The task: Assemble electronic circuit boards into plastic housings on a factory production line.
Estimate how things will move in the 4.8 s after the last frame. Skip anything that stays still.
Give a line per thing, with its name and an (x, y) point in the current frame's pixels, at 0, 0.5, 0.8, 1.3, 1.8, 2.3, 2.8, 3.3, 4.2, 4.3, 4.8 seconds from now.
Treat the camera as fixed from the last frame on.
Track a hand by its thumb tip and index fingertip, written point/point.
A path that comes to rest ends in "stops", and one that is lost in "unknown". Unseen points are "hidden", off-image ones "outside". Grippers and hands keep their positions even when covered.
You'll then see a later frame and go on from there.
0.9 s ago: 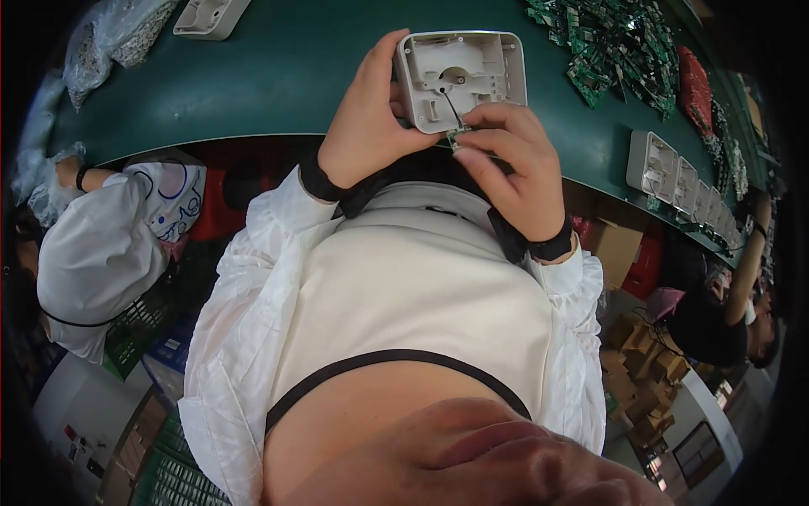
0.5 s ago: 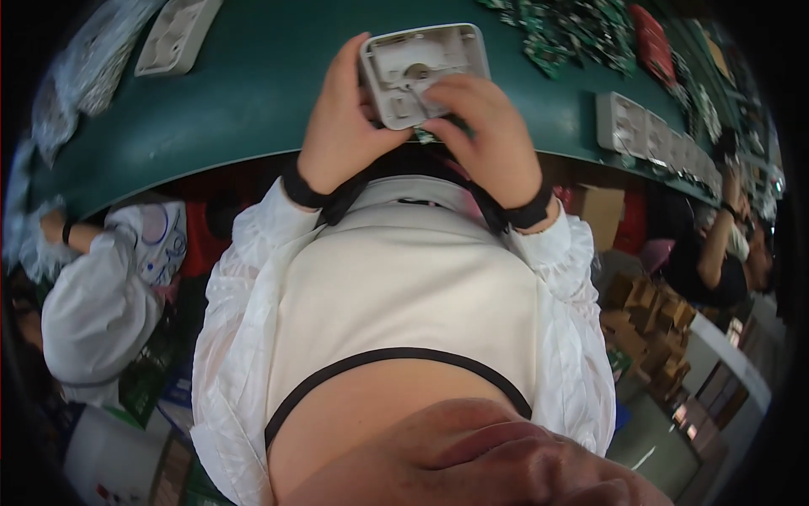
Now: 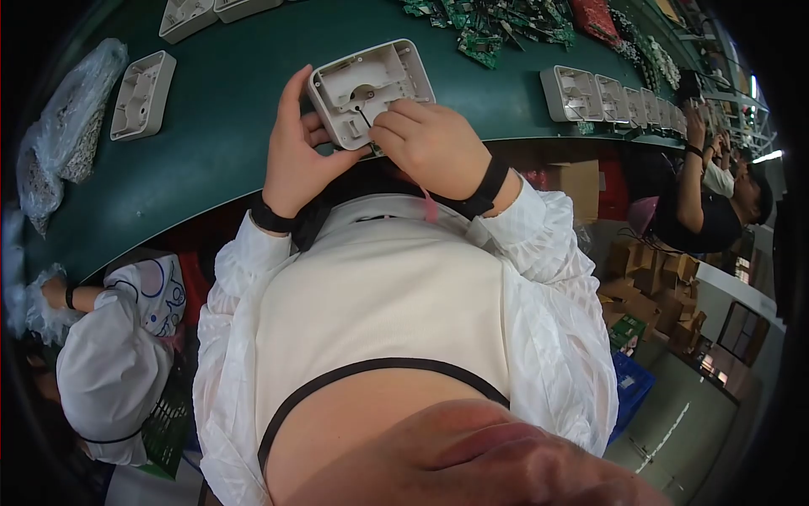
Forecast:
white plastic housing: (370, 92) (525, 89) stops
green circuit board with black wire: (377, 149) (515, 134) (519, 127) (529, 127) stops
white plastic housing: (142, 95) (142, 95) (142, 95) (139, 104) (339, 80) (365, 88) (376, 86) (384, 87) (373, 89) (371, 89) (360, 85)
green circuit board with black wire: hidden hidden hidden hidden hidden hidden (537, 60) (471, 67) (425, 67) (425, 69) (409, 93)
left hand: (366, 143)/(313, 66) (300, 138)/(278, 80) (162, 137)/(111, 134) (148, 125)/(98, 129) (324, 138)/(256, 57) (347, 142)/(304, 62) (362, 144)/(319, 59) (377, 145)/(336, 57) (350, 157)/(309, 67) (345, 158)/(305, 67) (334, 159)/(293, 69)
right hand: (396, 148)/(378, 135) (529, 136)/(515, 125) (533, 126)/(522, 116) (564, 99)/(560, 79) outside outside (452, 81)/(448, 66) (396, 102)/(390, 88) (422, 92)/(431, 57) (429, 85)/(438, 54) (419, 111)/(427, 87)

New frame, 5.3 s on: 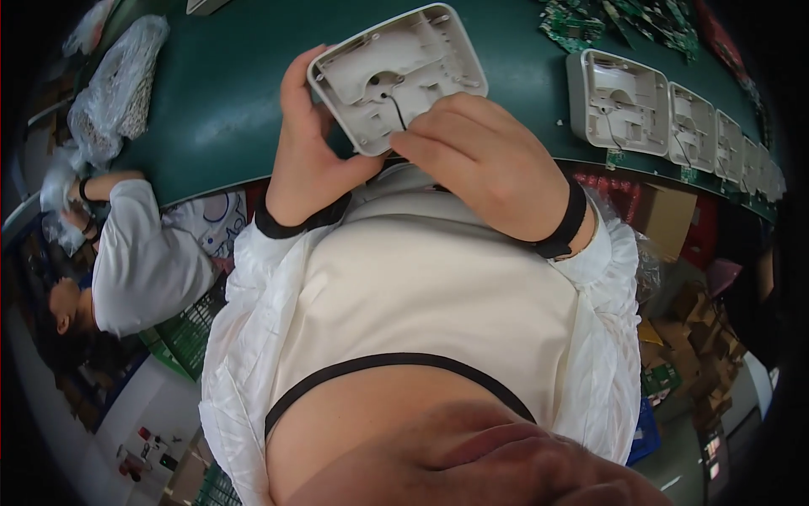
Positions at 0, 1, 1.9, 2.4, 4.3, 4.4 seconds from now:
white plastic housing: (397, 78) (394, 79) (381, 87) (393, 88) (475, 75) (475, 75)
green circuit board with black wire: (399, 153) (406, 151) (407, 155) (410, 152) (474, 134) (474, 134)
left hand: (382, 149)/(325, 48) (384, 149)/(326, 55) (378, 154)/(333, 52) (379, 154)/(333, 54) (313, 109)/(284, 73) (317, 107)/(286, 72)
right hand: (433, 179)/(402, 149) (408, 137)/(398, 120) (423, 95)/(428, 27) (506, 98)/(529, 23) (700, 249)/(705, 246) (713, 254)/(720, 250)

